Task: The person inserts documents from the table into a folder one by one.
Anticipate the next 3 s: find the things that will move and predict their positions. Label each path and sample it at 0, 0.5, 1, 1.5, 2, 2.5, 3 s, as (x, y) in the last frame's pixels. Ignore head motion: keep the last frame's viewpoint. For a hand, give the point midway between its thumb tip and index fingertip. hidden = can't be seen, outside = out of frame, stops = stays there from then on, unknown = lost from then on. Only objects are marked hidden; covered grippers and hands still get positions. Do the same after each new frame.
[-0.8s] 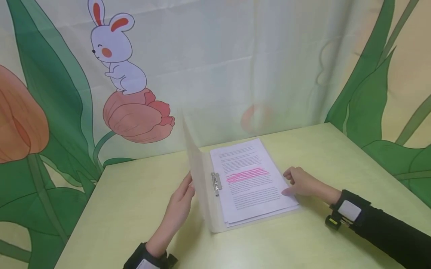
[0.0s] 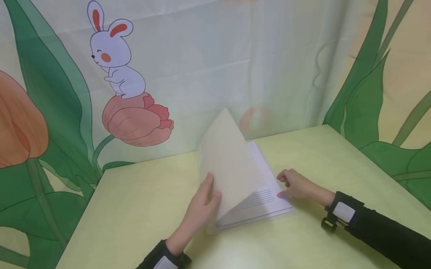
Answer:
left hand: (215, 180) (222, 185) (229, 191) (232, 194) (233, 201) (232, 203) unknown
right hand: (276, 185) (274, 185) (273, 176) (256, 175) (249, 189) unknown

